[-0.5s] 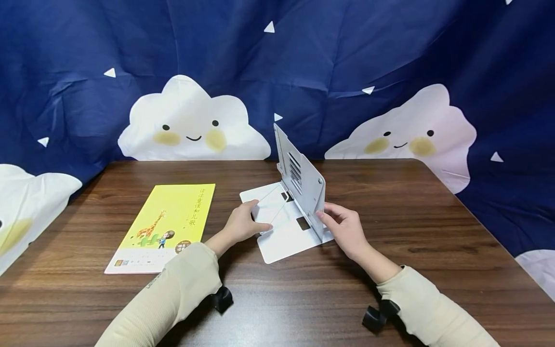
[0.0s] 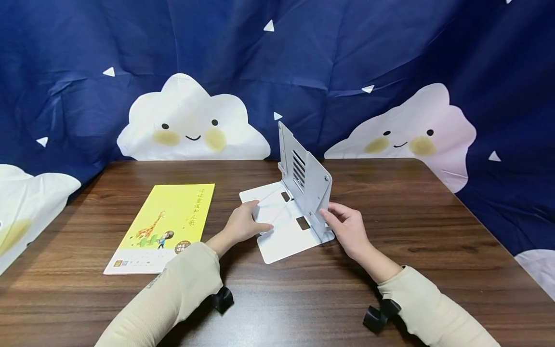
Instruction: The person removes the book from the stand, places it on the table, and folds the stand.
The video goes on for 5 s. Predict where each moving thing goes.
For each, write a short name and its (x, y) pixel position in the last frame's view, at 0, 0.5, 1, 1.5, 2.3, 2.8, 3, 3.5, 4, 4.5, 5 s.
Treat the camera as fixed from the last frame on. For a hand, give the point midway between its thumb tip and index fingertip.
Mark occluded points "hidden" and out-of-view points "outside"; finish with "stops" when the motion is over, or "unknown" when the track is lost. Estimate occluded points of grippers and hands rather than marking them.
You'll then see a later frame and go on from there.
white folding book stand: (297, 203) (296, 204) (297, 204) (297, 205) (297, 205) (297, 205) (297, 205) (297, 204) (297, 205) (293, 207) (286, 210)
left hand: (271, 213) (272, 214) (273, 216) (273, 216) (272, 216) (272, 216) (272, 216) (271, 209) (293, 173) (294, 170) (280, 177)
right hand: (326, 210) (326, 210) (326, 210) (325, 210) (326, 209) (326, 210) (326, 210) (325, 210) (321, 211) (315, 214) (307, 219)

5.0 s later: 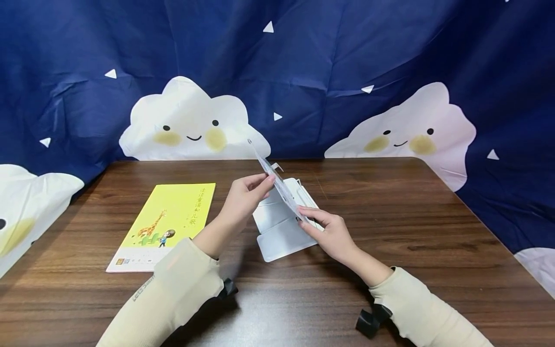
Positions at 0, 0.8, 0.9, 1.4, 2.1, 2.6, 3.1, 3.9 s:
white folding book stand: (285, 209) (278, 208) (277, 209) (274, 213) (272, 217) stops
left hand: (278, 176) (256, 201) (255, 204) (245, 222) (237, 237) (237, 244) stops
right hand: (305, 218) (293, 228) (292, 230) (289, 236) (288, 241) (289, 244) (289, 246) (295, 232)

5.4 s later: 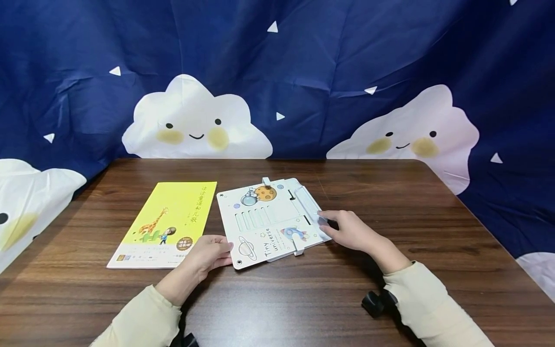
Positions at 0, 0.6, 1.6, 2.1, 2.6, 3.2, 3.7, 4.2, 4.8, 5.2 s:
left hand: (239, 246) (239, 247) (239, 244) (238, 236) (237, 230) stops
right hand: (325, 220) (322, 223) (322, 225) (322, 228) (321, 230) (320, 234) (318, 233) (305, 236) (285, 245) (286, 243)

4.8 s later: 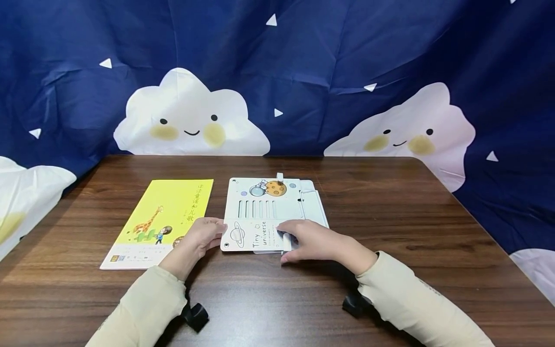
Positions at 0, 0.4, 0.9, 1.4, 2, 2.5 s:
right hand: (285, 244) (285, 242) (285, 240) (285, 239) (290, 185) (283, 179)

